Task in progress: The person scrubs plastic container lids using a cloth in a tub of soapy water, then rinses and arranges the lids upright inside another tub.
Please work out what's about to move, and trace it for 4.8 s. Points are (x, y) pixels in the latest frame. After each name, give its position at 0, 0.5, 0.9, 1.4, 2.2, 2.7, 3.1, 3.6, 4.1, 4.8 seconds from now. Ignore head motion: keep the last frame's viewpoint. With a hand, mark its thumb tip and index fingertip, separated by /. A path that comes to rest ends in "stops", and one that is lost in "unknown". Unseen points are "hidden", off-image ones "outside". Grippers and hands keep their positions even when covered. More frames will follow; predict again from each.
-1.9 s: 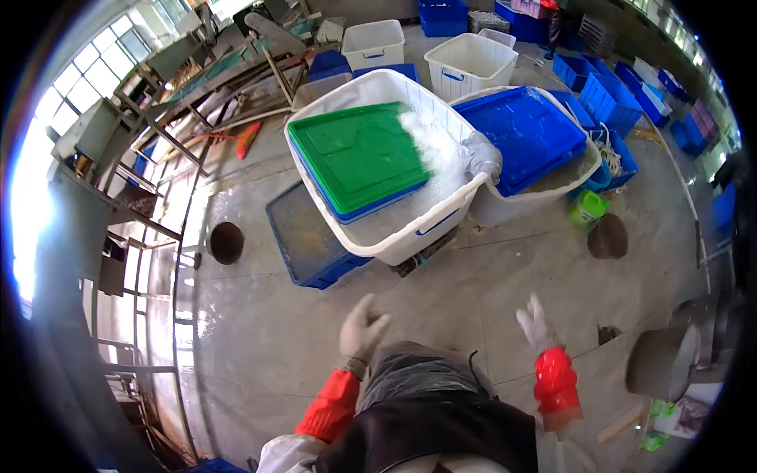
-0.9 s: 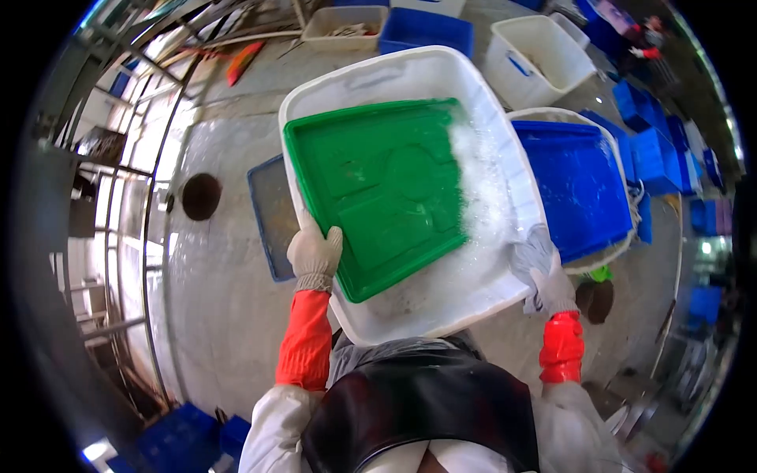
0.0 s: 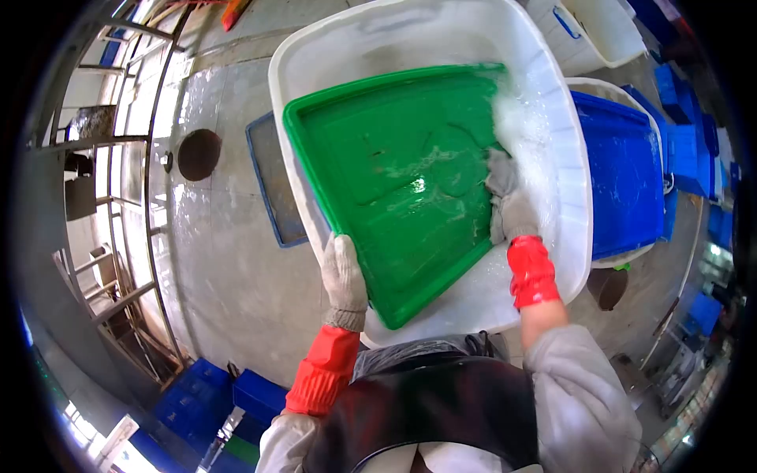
green plastic lid: (400, 183) (395, 186) (404, 179) (398, 179) (399, 167) (405, 174) (411, 168) (408, 171) stops
gray washcloth: (502, 183) (377, 120) (474, 186) (444, 114) (391, 183) (490, 101) (360, 133) (477, 210) (380, 141) (409, 119)
left hand: (340, 240)/(338, 229) (344, 236)/(344, 226) (348, 231)/(349, 220) (346, 221)/(345, 210) (355, 225)/(348, 214) (376, 228)/(364, 210) (352, 213)/(351, 206) (351, 198)/(359, 196) (349, 202)/(360, 205) (346, 204)/(362, 208)
right hand: (483, 205)/(489, 188) (384, 140)/(385, 128) (460, 191)/(470, 164) (434, 127)/(438, 113) (378, 211)/(375, 184) (466, 101)/(473, 96) (356, 180)/(360, 173) (473, 242)/(466, 223) (364, 157)/(367, 128) (380, 139)/(391, 114)

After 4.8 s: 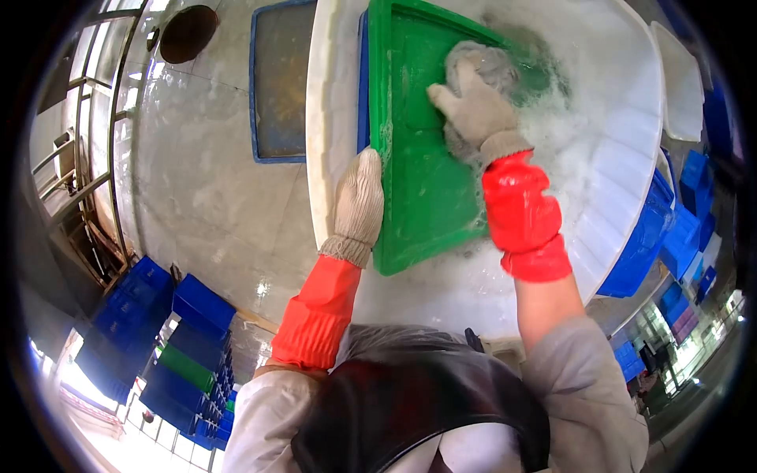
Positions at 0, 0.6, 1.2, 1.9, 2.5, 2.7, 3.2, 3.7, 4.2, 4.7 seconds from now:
green plastic lid: (444, 130) (441, 117) (436, 132) (342, 257) (297, 283) (285, 278) (273, 292) (288, 277) (252, 325) outside
gray washcloth: (479, 77) (416, 179) (493, 96) (288, 134) (421, 240) (313, 270) (425, 245) (383, 265) (371, 103) (487, 280)
left hand: (366, 150)/(379, 156) (371, 152)/(392, 139) (391, 148)/(395, 138) (281, 319)/(266, 274) (224, 368)/(214, 338) (222, 375)/(210, 346) (211, 375)/(195, 344) (217, 365)/(209, 333) (244, 403)/(218, 377) outside
right hand: (437, 85)/(460, 60) (392, 204)/(411, 142) (462, 103)/(469, 81) (286, 192)/(271, 154) (388, 281)/(388, 262) (339, 328)/(331, 314) (411, 279)/(421, 266) (360, 321)/(375, 308) (368, 142)/(356, 113) (498, 297)/(506, 262)

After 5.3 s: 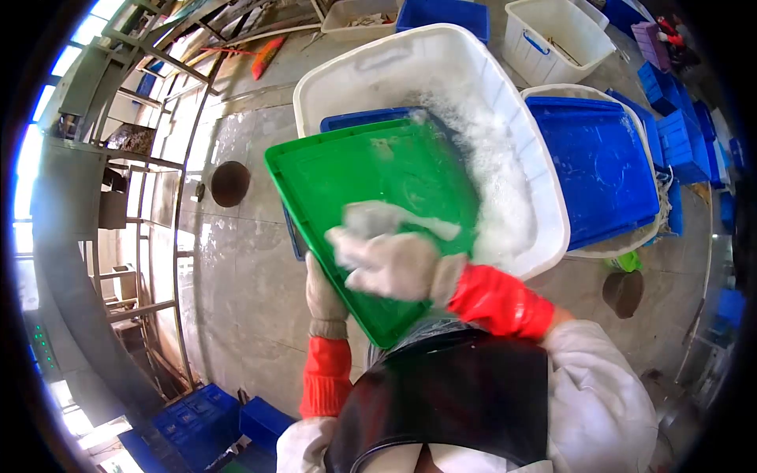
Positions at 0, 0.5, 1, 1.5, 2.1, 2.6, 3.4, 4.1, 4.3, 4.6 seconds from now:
green plastic lid: (378, 213) (373, 217) (327, 235) (324, 233) (309, 246) (317, 243) (321, 251) (307, 276) (307, 246) (546, 58)
gray washcloth: (373, 225) (467, 232) (348, 161) (397, 226) (346, 154) (400, 200) (440, 224) (360, 160) (461, 239) (485, 242)
left hand: (305, 253)/(324, 235) (305, 245)/(323, 244) (270, 281)/(280, 277) (262, 284)/(273, 282) (260, 303)/(268, 300) (256, 298)/(265, 293) (266, 295)/(277, 287) (262, 334)/(267, 322) (239, 330)/(232, 303) (459, 233)/(457, 131)
right hand: (364, 276)/(350, 239) (449, 253)/(450, 240) (363, 184)/(354, 176) (381, 246)/(391, 225) (350, 171)/(350, 164) (383, 217)/(383, 202) (425, 249)/(430, 240) (370, 184)/(355, 176) (459, 252)/(451, 237) (482, 260)/(479, 249)

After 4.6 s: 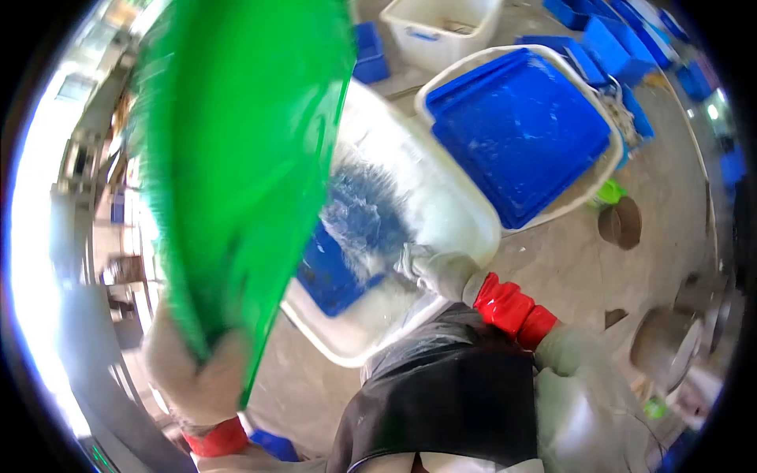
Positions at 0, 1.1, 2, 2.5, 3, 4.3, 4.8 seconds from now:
green plastic lid: (248, 154) (495, 123) stops
gray washcloth: (414, 263) (424, 263) (311, 245) (334, 275) (416, 241) (309, 261) (347, 201)
blue plastic lid: (343, 242) (332, 250) (337, 269) (331, 257) (340, 263) (335, 248) (327, 248)
left hand: (225, 323)/(201, 270) (266, 216)/(260, 206) (309, 302)/(324, 293) (295, 290)/(309, 282) (290, 285)/(304, 278) (299, 280)/(320, 268) (299, 268)/(313, 264)
right hand: (417, 280)/(411, 271) (437, 280)/(430, 251) (302, 245)/(307, 236) (346, 308)/(344, 308) (423, 256)/(414, 249) (315, 298)/(302, 281) (353, 224)/(349, 216)

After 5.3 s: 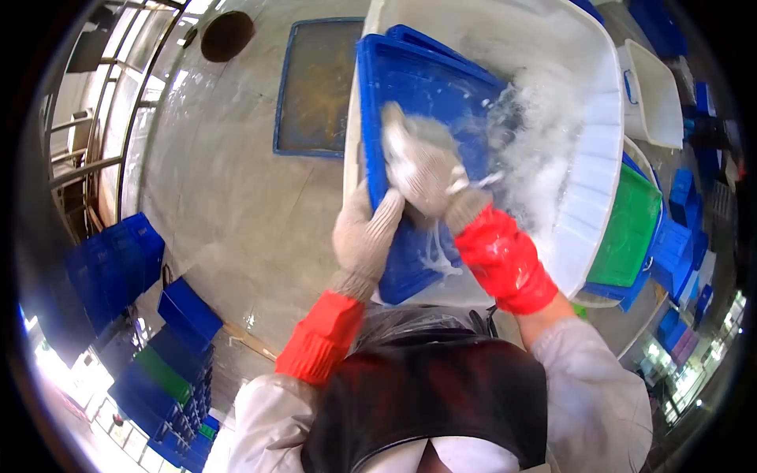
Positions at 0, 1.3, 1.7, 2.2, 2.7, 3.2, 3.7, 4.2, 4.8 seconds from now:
gray washcloth: (423, 142) (543, 265) (376, 216) (496, 212) (346, 79) (467, 238) (518, 255) (522, 245) (517, 238)
blue plastic lid: (428, 160) (440, 217) (416, 154) (394, 169) (357, 197) (327, 218) (665, 292) (621, 237) (621, 237)
blue plastic lid: (432, 45) (432, 45) (432, 45) (432, 45) (432, 45) (432, 45) (432, 45) (432, 45) (444, 151)
left hand: (398, 195)/(389, 178) (151, 185)/(114, 147) (331, 236)/(338, 210) (299, 195)/(320, 191) (283, 238)/(283, 217) (205, 336)/(164, 284) (650, 302)/(669, 311) (610, 188)/(623, 183) (399, 60)/(409, 52)
right hand: (390, 151)/(389, 122) (541, 260)/(544, 239) (369, 290)/(354, 246) (458, 215)/(466, 207) (363, 89)/(352, 73) (465, 248)/(472, 233) (507, 271)/(515, 247) (510, 269)/(532, 242) (516, 272)/(535, 245)

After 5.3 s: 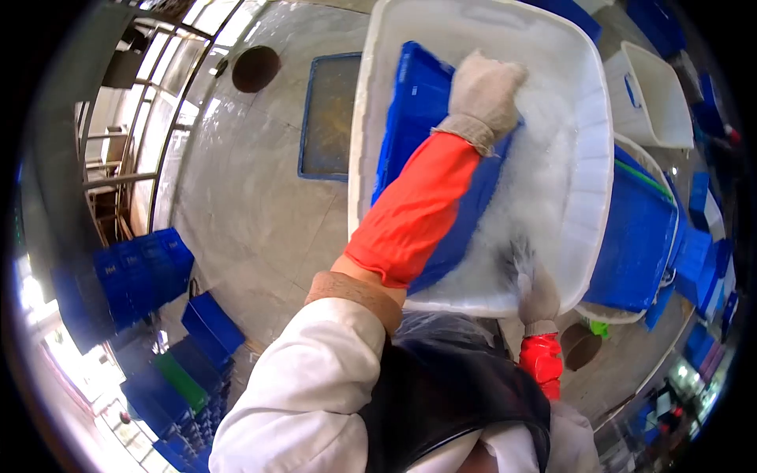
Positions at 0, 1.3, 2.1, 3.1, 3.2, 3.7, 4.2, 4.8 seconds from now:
gray washcloth: (518, 260) (406, 184) (481, 249) (405, 150) (472, 157) (363, 144) (471, 217) (544, 257)
blue plastic lid: (438, 166) (402, 148) (391, 280) (415, 194) (405, 186) (410, 146) (330, 192) hidden
left hand: (501, 95)/(520, 83) (373, 166)/(381, 165) (307, 308)/(260, 228) (330, 214)/(353, 207) (326, 206)/(351, 203) (345, 160)/(357, 167) (229, 241)/(232, 224) (667, 298)/(705, 297)
right hand: (523, 278)/(535, 251) (384, 229)/(390, 186) (482, 266)/(481, 247) (433, 199)/(434, 182) (469, 200)/(470, 190) (342, 199)/(347, 189) (473, 231)/(475, 221) (522, 267)/(535, 249)

